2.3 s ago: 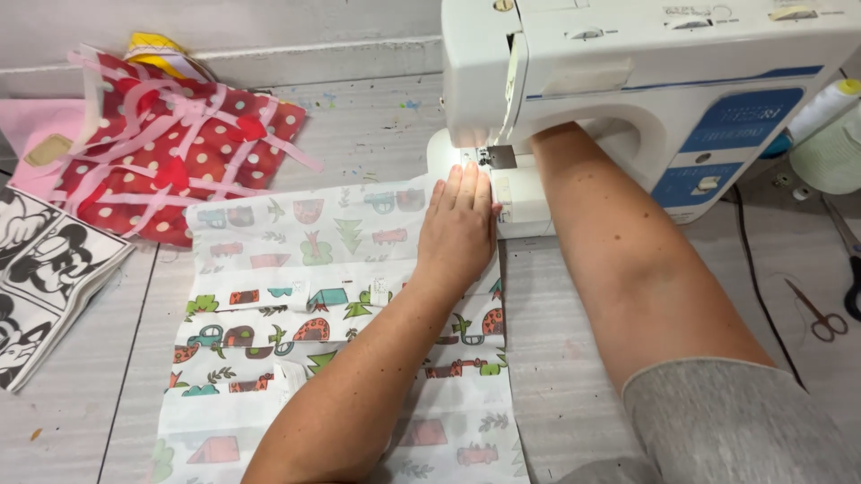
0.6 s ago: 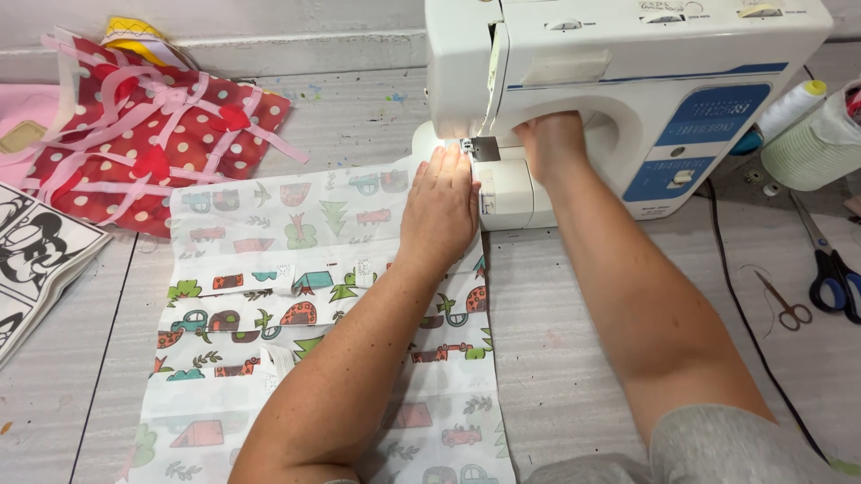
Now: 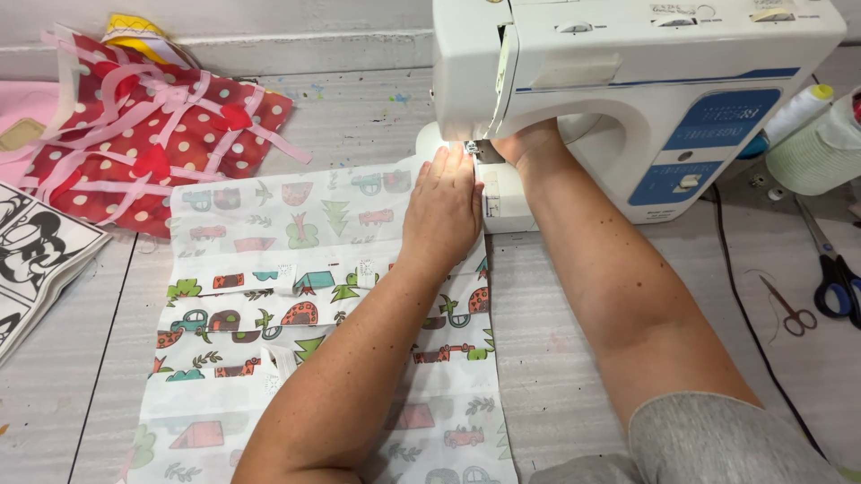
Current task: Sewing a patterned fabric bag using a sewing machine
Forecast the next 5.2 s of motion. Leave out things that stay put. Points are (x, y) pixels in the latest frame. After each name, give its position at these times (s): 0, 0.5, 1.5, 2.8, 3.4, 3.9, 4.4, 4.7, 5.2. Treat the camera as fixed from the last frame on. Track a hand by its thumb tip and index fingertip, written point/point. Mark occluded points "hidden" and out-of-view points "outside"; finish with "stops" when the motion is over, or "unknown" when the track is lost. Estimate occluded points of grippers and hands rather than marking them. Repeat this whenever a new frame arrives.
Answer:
white camper-print fabric bag: (324, 329) (325, 329) (324, 327) (323, 322) (324, 321) (323, 320) (327, 318) (326, 317) (328, 308)
left hand: (481, 184)/(468, 156) (479, 183)/(469, 163) (470, 183)/(468, 163) (473, 174)/(462, 174) (474, 171)/(461, 174) (472, 167)/(459, 171) (483, 245)/(462, 217) (486, 256)/(456, 216) (484, 245)/(457, 211)
right hand: (518, 136)/(515, 125) (512, 138)/(511, 123) (690, 182)/(687, 177) (467, 249)/(469, 256) (460, 254)/(467, 265) (459, 252)/(466, 261) (461, 247)/(469, 253) (466, 244)/(473, 254) (465, 241)/(470, 250)

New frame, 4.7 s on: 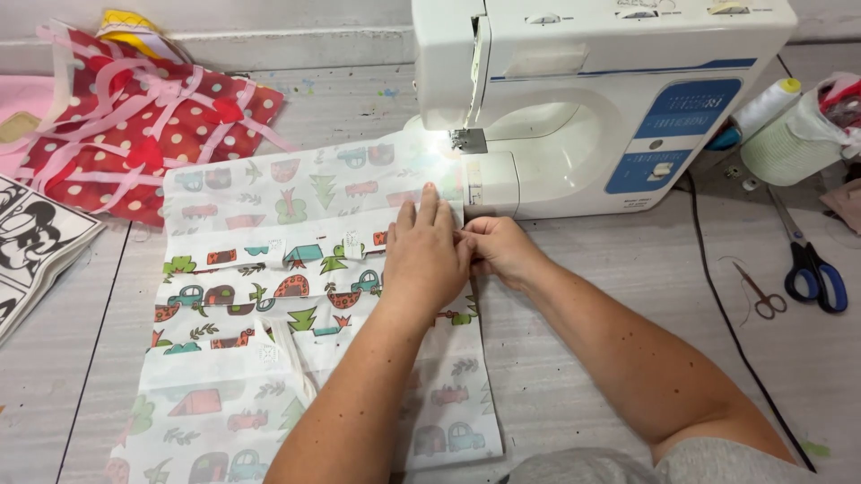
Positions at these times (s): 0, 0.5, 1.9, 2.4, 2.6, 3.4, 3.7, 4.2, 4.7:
white camper-print fabric bag: (315, 302) (316, 294) (315, 285) (315, 282) (317, 281) (319, 277) stops
left hand: (470, 241)/(441, 204) (468, 232)/(442, 199) (475, 256)/(447, 200) (485, 268)/(453, 210) (484, 272)/(451, 214) (469, 261)/(445, 208) (466, 262)/(445, 207) (464, 257)/(446, 203) (462, 250)/(450, 199)
right hand: (453, 233)/(460, 243) (452, 230)/(456, 238) (460, 220)/(457, 227) (464, 216)/(460, 223) (460, 216)/(456, 222) (473, 224)/(461, 207) (475, 224)/(462, 204) stops

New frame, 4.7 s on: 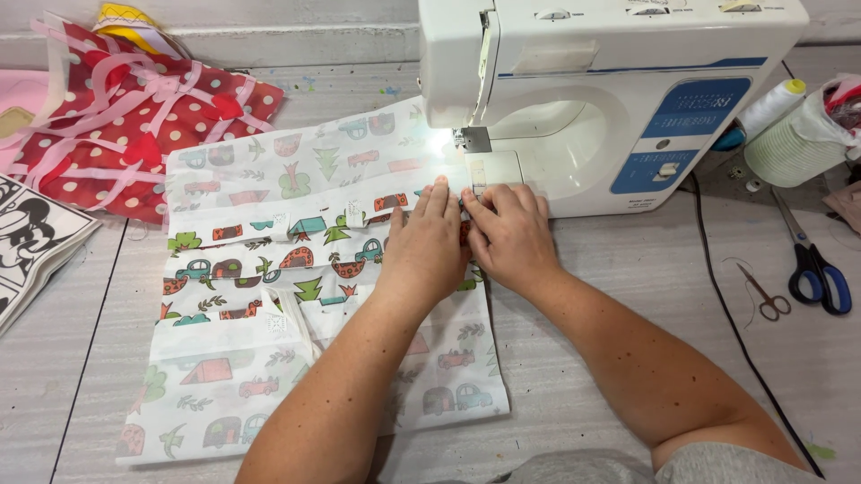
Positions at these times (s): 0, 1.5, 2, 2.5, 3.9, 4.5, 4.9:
white camper-print fabric bag: (320, 274) (320, 264) (321, 261) (322, 260) (325, 255) (327, 251) (329, 249)
left hand: (464, 250)/(451, 199) (464, 236)/(451, 186) (464, 234)/(449, 182) (468, 238)/(450, 179) (476, 238)/(453, 181) (472, 237)/(453, 181) (466, 228)/(453, 184)
right hand: (476, 221)/(464, 197) (473, 226)/(467, 192) (469, 227)/(464, 185) (463, 207)/(464, 187) (462, 197)/(468, 184) (462, 194)/(463, 175) (462, 195)/(463, 171)

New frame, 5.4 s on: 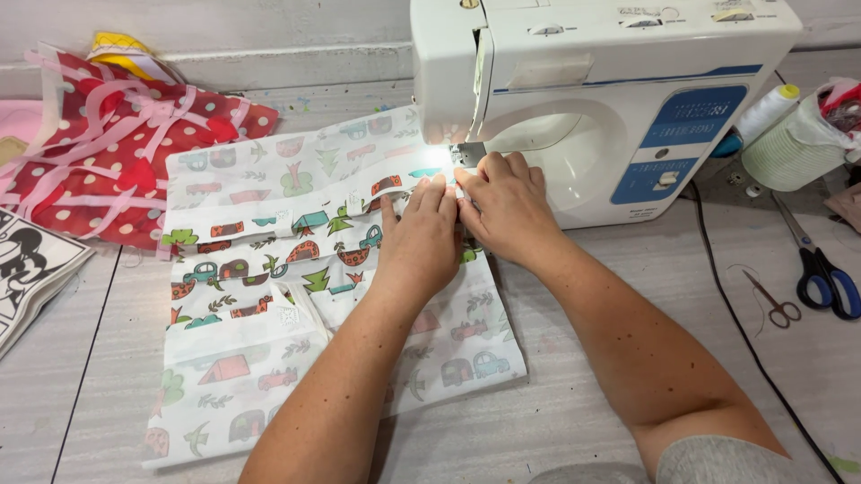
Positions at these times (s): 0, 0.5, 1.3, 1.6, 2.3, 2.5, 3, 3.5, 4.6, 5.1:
left hand: (454, 233)/(451, 191) (440, 224)/(450, 188) (450, 227)/(449, 183) (455, 226)/(450, 192) (454, 216)/(442, 198) (461, 215)/(441, 194) (457, 214)/(439, 187) (454, 210)/(439, 183) (458, 218)/(452, 182) (452, 221)/(452, 177)
right hand: (462, 206)/(458, 179) (463, 202)/(459, 175) (464, 212)/(469, 217) (464, 210)/(469, 213) (464, 212)/(467, 209) (463, 212)/(468, 211) (459, 208)/(471, 214) (458, 205)/(466, 199) (461, 212)/(467, 204) (498, 229)/(499, 232)

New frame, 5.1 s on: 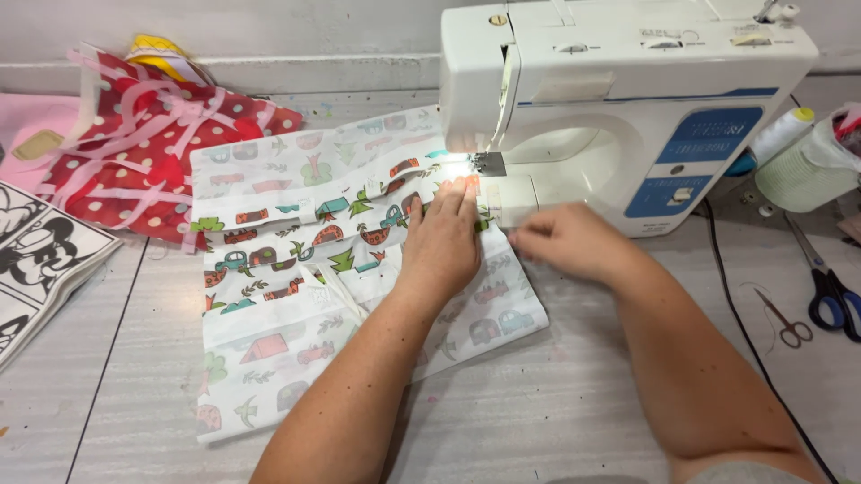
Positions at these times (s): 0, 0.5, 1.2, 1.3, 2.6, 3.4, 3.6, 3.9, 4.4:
white camper-print fabric bag: (350, 253) (342, 248) (345, 240) (344, 241) (344, 233) stops
left hand: (470, 226)/(471, 184) (473, 217)/(474, 184) (472, 216)/(475, 173) (472, 220)/(473, 175) (467, 209)/(474, 193) (499, 253)/(479, 210) (503, 251)/(479, 207) (510, 250)/(479, 205) (514, 249)/(478, 201)
right hand: (515, 236)/(515, 239) (486, 356)/(490, 364) (464, 353)/(468, 358) (464, 352)/(468, 357) (463, 340)/(477, 358) (465, 338)/(474, 355) (464, 338)/(472, 354) (460, 333)/(471, 352) (457, 328)/(475, 352)

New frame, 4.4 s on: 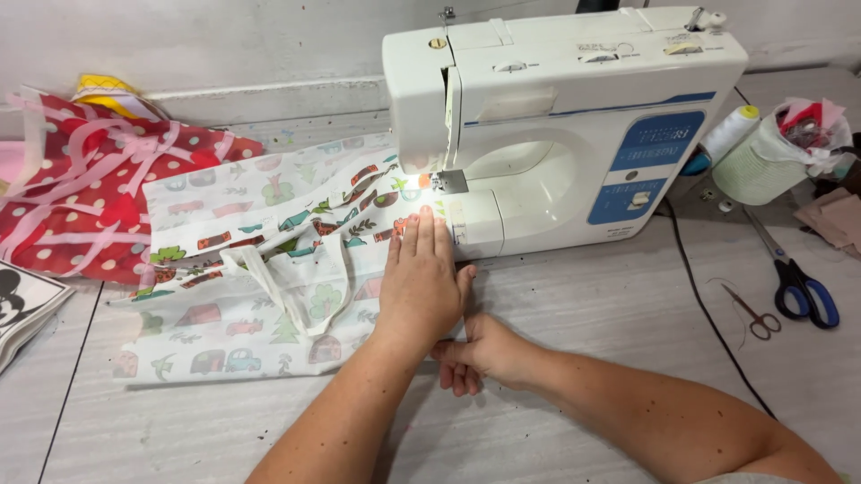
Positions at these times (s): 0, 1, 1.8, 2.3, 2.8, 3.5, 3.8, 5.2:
white camper-print fabric bag: (296, 258) (299, 254) (298, 248) (300, 243) (299, 238) (297, 235) stops
left hand: (475, 265)/(438, 218) (481, 263)/(437, 212) (488, 267)/(437, 216) (486, 262)/(435, 214) (485, 252)/(436, 212) (481, 254)/(434, 205) (483, 251)/(434, 201) (481, 237)/(432, 190)
right hand: (425, 351)/(445, 374) (432, 343)/(441, 355) (436, 335)/(445, 347) (432, 332)/(431, 328) (417, 325)/(432, 342) (422, 320)/(428, 332) (425, 318)/(423, 323) (424, 309)/(421, 306)

